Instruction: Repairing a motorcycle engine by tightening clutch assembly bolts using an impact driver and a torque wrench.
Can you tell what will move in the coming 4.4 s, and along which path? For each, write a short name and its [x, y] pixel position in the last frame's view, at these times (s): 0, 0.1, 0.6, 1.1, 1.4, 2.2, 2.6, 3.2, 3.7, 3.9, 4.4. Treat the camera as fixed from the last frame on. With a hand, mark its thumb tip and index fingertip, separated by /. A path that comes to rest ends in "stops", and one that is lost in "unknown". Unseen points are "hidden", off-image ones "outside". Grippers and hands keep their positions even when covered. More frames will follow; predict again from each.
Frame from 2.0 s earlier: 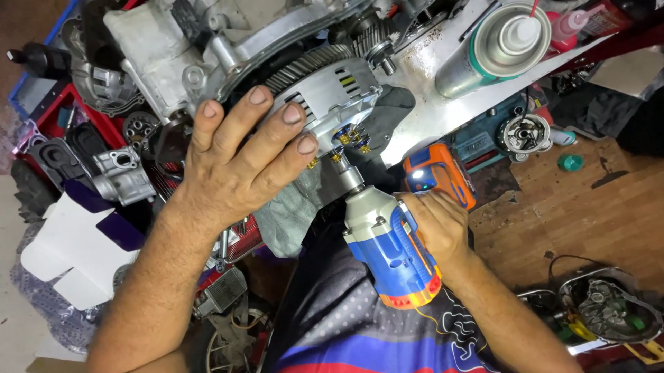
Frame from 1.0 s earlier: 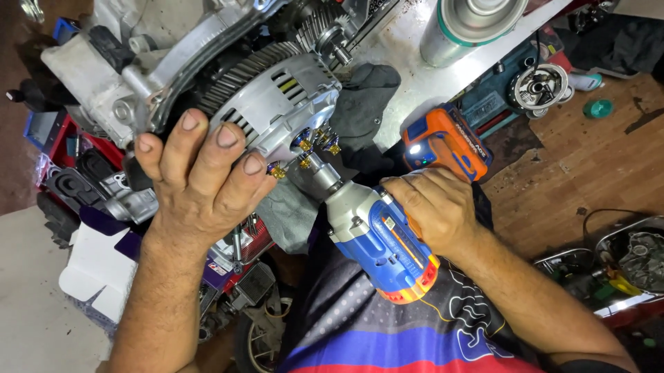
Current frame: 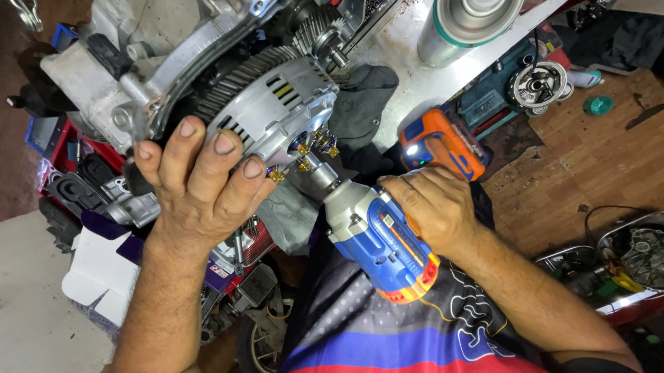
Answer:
left hand: [255, 165]/[254, 162] [266, 158]/[252, 163] [271, 177]/[255, 162] [255, 160]/[253, 163] [257, 166]/[255, 162] [268, 165]/[251, 164] [256, 162]/[254, 161] [275, 180]/[253, 163] [272, 168]/[253, 165] [276, 173]/[253, 164] [275, 173]/[254, 165]

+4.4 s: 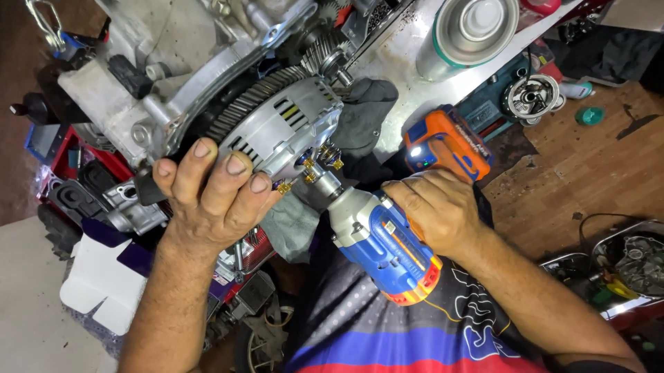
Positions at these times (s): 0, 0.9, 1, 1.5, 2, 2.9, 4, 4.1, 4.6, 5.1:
blue and orange impact driver: [386, 236] [395, 241] [389, 237] [402, 246] [427, 232] [429, 228] [419, 228] [419, 227] [416, 228] [412, 228]
chrome socket: [328, 183] [333, 183] [333, 180] [348, 188] [375, 168] [364, 163] [362, 165] [362, 164] [357, 164] [355, 166]
silver clutch assembly: [284, 125] [287, 127] [284, 132] [270, 151] [270, 151] [278, 133] [287, 120] [287, 119] [285, 123] [287, 125]
left hand: [279, 184]/[261, 178] [276, 172]/[270, 172] [300, 175]/[272, 167] [343, 236]/[317, 216] [341, 231]/[334, 218] [312, 189]/[276, 162] [344, 171]/[294, 149] [343, 170]/[292, 149] [341, 172]/[292, 154] [342, 173]/[297, 152]
right hand: [394, 197]/[386, 187] [393, 205]/[391, 186] [392, 206]/[386, 185] [411, 217]/[396, 199] [432, 198]/[426, 188] [394, 207]/[408, 191] [419, 190]/[416, 180] [420, 191]/[415, 180] [415, 189]/[410, 179] [415, 185]/[408, 179]

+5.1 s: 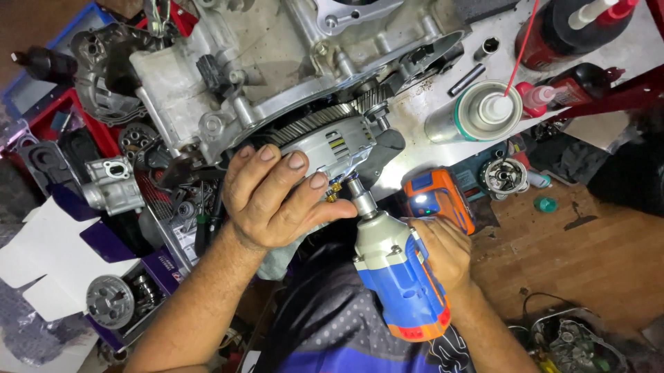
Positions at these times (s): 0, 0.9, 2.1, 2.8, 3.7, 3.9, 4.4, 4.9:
blue and orange impact driver: [402, 266] [405, 262] [404, 264] [406, 265] [405, 260] [404, 261] [409, 262] [431, 277]
chrome socket: [362, 200] [363, 197] [361, 198] [364, 198] [362, 196] [361, 198] [372, 196] [397, 205]
left hand: [354, 203]/[327, 176] [356, 204]/[329, 177] [348, 201]/[321, 182] [350, 200]/[324, 181] [346, 199]/[318, 182] [347, 200]/[318, 183] [347, 231]/[317, 198] [391, 204]/[414, 197]
right hand: [412, 229]/[405, 222] [422, 227]/[404, 218] [416, 231]/[404, 219] [419, 229]/[405, 219] [419, 224]/[403, 213] [415, 225]/[402, 214] [400, 231]/[405, 228] [398, 258]/[407, 250]

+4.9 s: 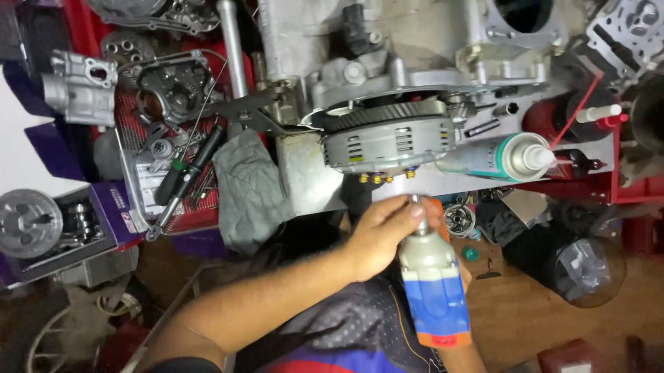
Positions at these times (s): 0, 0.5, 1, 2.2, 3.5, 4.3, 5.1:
blue and orange impact driver: [433, 282] [341, 262] [314, 211] [315, 224] [453, 328] [464, 232] [450, 233]
chrome socket: [418, 210] [281, 212] [252, 155] [264, 182] [449, 219] [470, 183] hidden
left hand: [422, 207]/[436, 208] [278, 213]/[300, 208] [243, 160]/[272, 148] [274, 204]/[287, 182] [453, 225]/[450, 220] [469, 186]/[472, 180] [464, 186]/[471, 187]
right hand: [403, 258]/[408, 253] [340, 235]/[335, 222] [316, 202]/[315, 178] [417, 271]/[417, 251] [451, 321]/[454, 308] [472, 234]/[463, 217] [454, 227]/[455, 219]

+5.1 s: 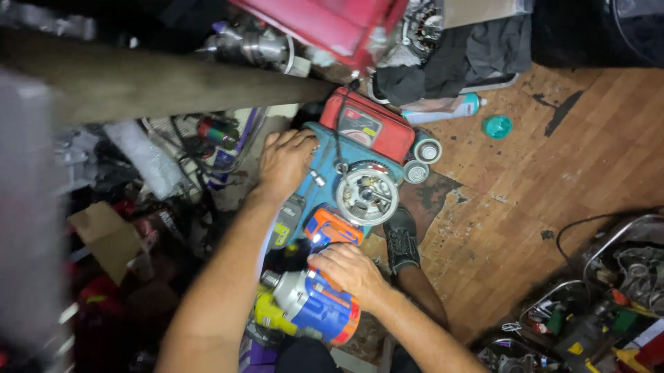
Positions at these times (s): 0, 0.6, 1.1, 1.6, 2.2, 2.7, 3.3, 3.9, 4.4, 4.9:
blue and orange impact driver: [316, 298] [286, 313] stops
left hand: [310, 156]/[317, 146] outside outside outside outside outside outside outside [288, 250]/[287, 246] [292, 247]/[295, 241]
right hand: [319, 276]/[311, 260] [415, 328]/[423, 296] outside outside outside outside outside outside [110, 340]/[124, 332] unknown

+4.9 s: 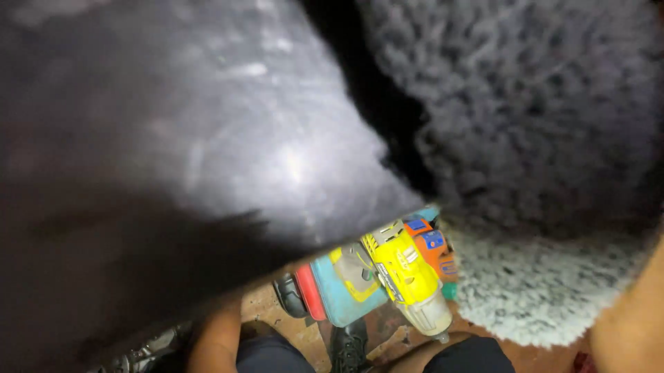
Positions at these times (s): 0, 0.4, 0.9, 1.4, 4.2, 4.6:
left hand: [233, 267]/[233, 265] [228, 263]/[231, 260] [279, 248]/[287, 242] [232, 303]/[233, 292] outside unknown

